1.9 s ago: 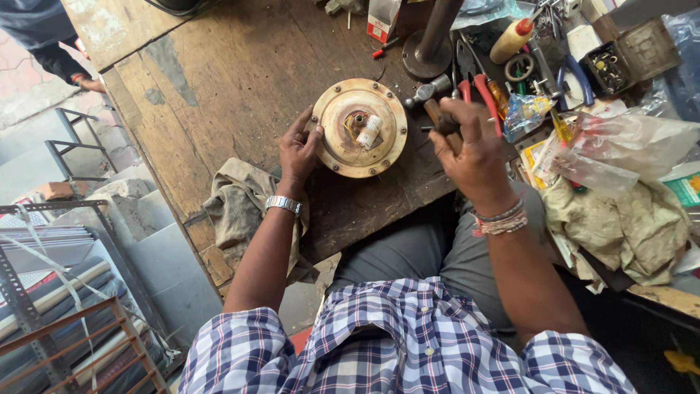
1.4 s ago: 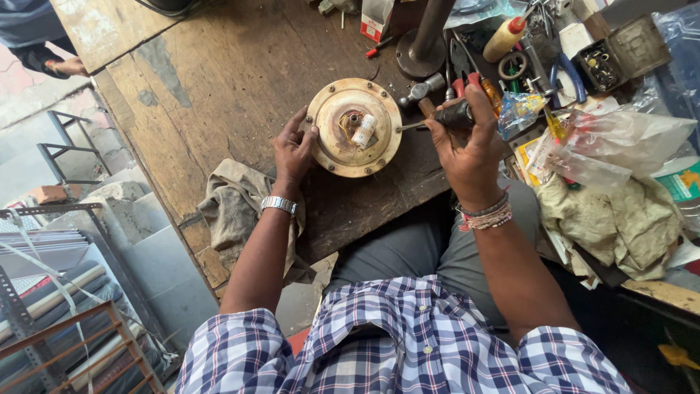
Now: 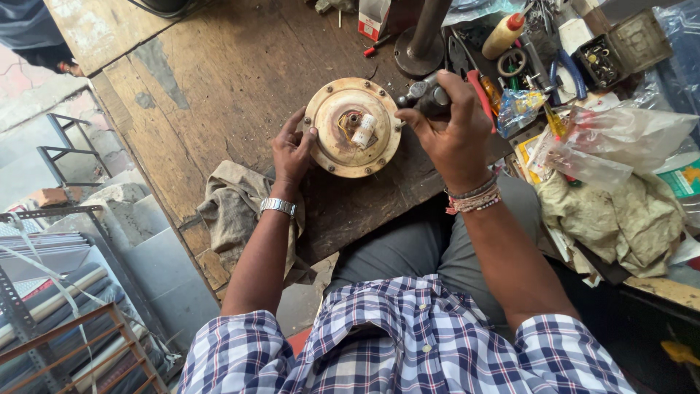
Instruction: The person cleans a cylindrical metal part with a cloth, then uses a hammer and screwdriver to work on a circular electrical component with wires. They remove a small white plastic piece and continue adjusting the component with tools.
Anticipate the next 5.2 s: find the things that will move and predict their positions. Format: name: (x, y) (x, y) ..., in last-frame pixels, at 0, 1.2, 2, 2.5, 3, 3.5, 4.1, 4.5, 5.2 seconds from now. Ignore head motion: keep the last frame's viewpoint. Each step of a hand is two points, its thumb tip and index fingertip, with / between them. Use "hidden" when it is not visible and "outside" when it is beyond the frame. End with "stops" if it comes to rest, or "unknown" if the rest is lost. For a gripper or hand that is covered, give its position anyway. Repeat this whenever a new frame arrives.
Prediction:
black-handled screwdriver: (427, 106) (424, 101) (419, 111) (409, 113) (418, 105) (413, 109) (423, 117) (419, 115) (420, 97)
right hand: (398, 116)/(443, 76) (416, 72)/(409, 84) (421, 79)/(414, 92) (386, 113)/(396, 74) (410, 87)/(430, 64) (409, 99)/(403, 111) (405, 125)/(408, 86) (401, 116)/(415, 79) (411, 102)/(429, 73)

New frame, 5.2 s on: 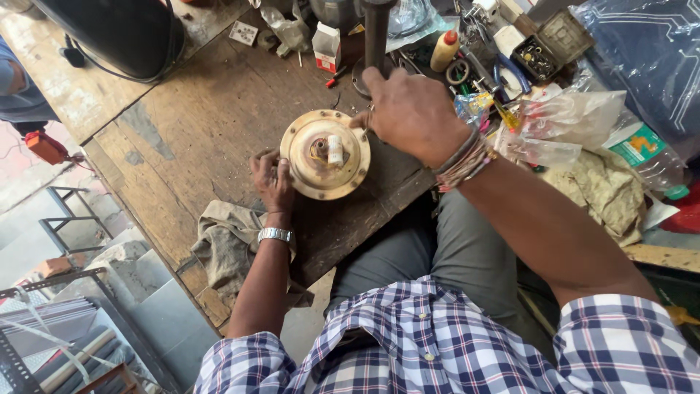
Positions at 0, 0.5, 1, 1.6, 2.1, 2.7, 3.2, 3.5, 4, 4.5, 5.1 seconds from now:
round cream fan motor housing: (325, 154) (325, 157) (331, 162) (333, 166) (335, 164) (334, 172) (333, 173) stops
black-handled screwdriver: (372, 116) (403, 120) (404, 128) (404, 130) (391, 137) (367, 135) (380, 126) (379, 132) (375, 145) (371, 137) (372, 144)
left hand: (282, 161)/(279, 154) (281, 158)/(279, 154) (285, 157)/(282, 163) (289, 161)/(285, 152) (292, 162)/(287, 150) (295, 169)/(286, 152) (292, 171)/(284, 154) (291, 170)/(285, 154) stops
right hand: (364, 122)/(376, 94) (400, 128)/(398, 93) (399, 135)/(411, 93) (398, 135)/(412, 97) (385, 148)/(381, 118) (362, 119)/(351, 112) (379, 116)/(370, 120) (364, 110)/(362, 118) (365, 144)/(351, 123) (361, 134)/(371, 105) (343, 140)/(329, 116)

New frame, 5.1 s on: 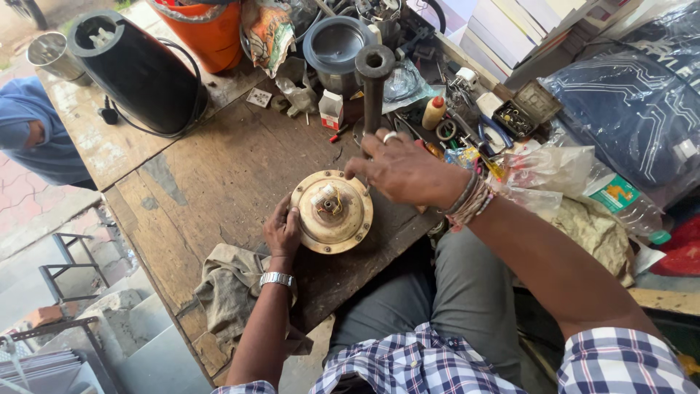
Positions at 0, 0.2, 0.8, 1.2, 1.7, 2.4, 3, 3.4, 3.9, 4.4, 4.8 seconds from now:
round cream fan motor housing: (331, 211) (332, 210) (330, 213) (330, 210) (335, 211) (356, 202) stops
black-handled screwdriver: (376, 181) (377, 175) (373, 180) (372, 173) (389, 159) (427, 174) (423, 177) (414, 195) (412, 192) (411, 173) (404, 166)
left hand: (293, 209)/(289, 195) (294, 208)/(289, 195) (293, 210)/(288, 196) (294, 212)/(289, 195) (288, 201)/(284, 203) (324, 211)/(318, 219) (320, 200)/(315, 191) (319, 201)/(310, 185) stops
right hand: (352, 177)/(340, 157) (362, 166)/(376, 149) (362, 185)/(349, 150) (365, 182)/(367, 151) (386, 168)/(383, 136) (429, 177)/(437, 149) (424, 182)/(429, 152) (407, 199)/(398, 184) (401, 196)/(391, 183) (410, 164)/(408, 157) (395, 161)/(394, 165)

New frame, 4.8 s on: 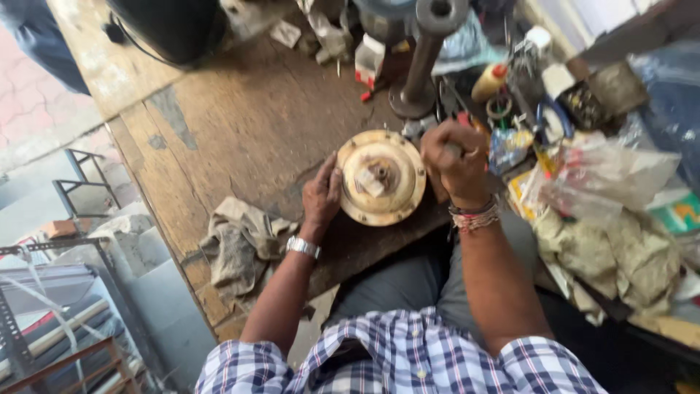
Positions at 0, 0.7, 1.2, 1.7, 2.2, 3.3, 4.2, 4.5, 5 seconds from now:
round cream fan motor housing: (380, 177) (382, 173) (383, 177) (381, 196) (381, 172) stops
black-handled screwdriver: (448, 155) (458, 164) (456, 160) (436, 178) (467, 160) (464, 159) (460, 151) (461, 157) (456, 155)
right hand: (439, 149)/(435, 152) (487, 141)/(476, 153) (476, 135)/(472, 136) (423, 170)/(418, 169) (502, 141)/(486, 143) (493, 139)/(484, 142) (475, 140)/(461, 149) (496, 134)/(482, 138) (478, 135)/(468, 137)

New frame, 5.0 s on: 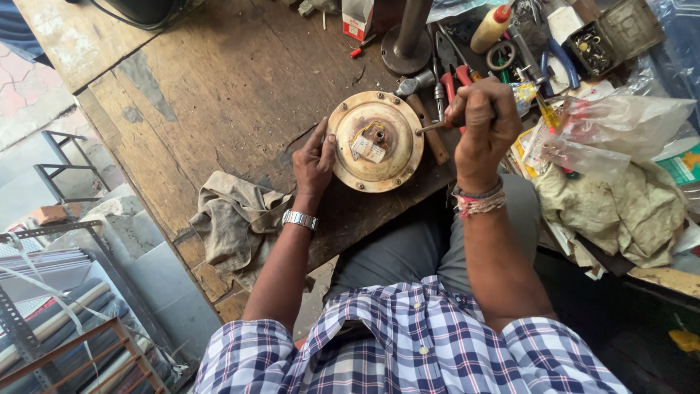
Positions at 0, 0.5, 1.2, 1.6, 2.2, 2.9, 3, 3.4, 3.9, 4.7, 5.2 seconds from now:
black-handled screwdriver: (451, 121) (451, 120) (454, 108) (449, 126) (452, 124) (456, 121) (461, 120) (470, 120) (448, 123) (443, 117) (449, 115)
right hand: (474, 97)/(463, 101) (481, 94)/(472, 99) (488, 82)/(480, 87) (465, 108)/(473, 129) (474, 98)/(466, 110) (448, 98)/(467, 77) (451, 117)/(478, 77) (463, 119)/(497, 86) (432, 126)/(448, 86) (467, 92)/(454, 89) (462, 92)/(456, 87)

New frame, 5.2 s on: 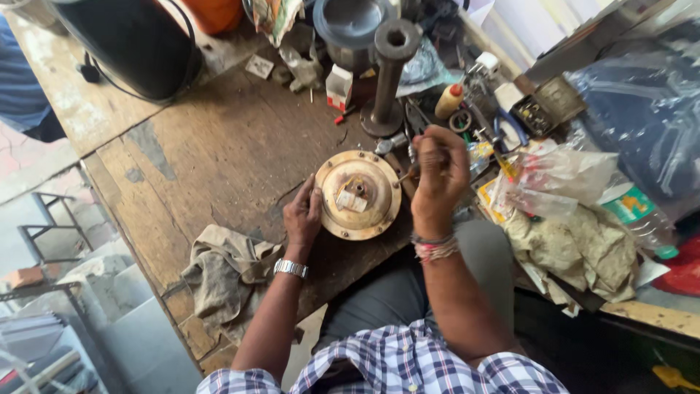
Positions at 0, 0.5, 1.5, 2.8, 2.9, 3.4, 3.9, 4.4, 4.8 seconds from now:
black-handled screwdriver: (420, 169) (423, 182) (421, 186) (408, 177) (404, 169) (413, 168) (410, 172) (412, 174) (415, 177)
right hand: (429, 150)/(425, 146) (421, 171)/(424, 175) (424, 161)/(421, 169) (402, 160)/(408, 171) (410, 154)/(409, 156) (422, 146)/(414, 150) (409, 156)/(404, 149) (410, 189)/(423, 163) (405, 191)/(400, 161)

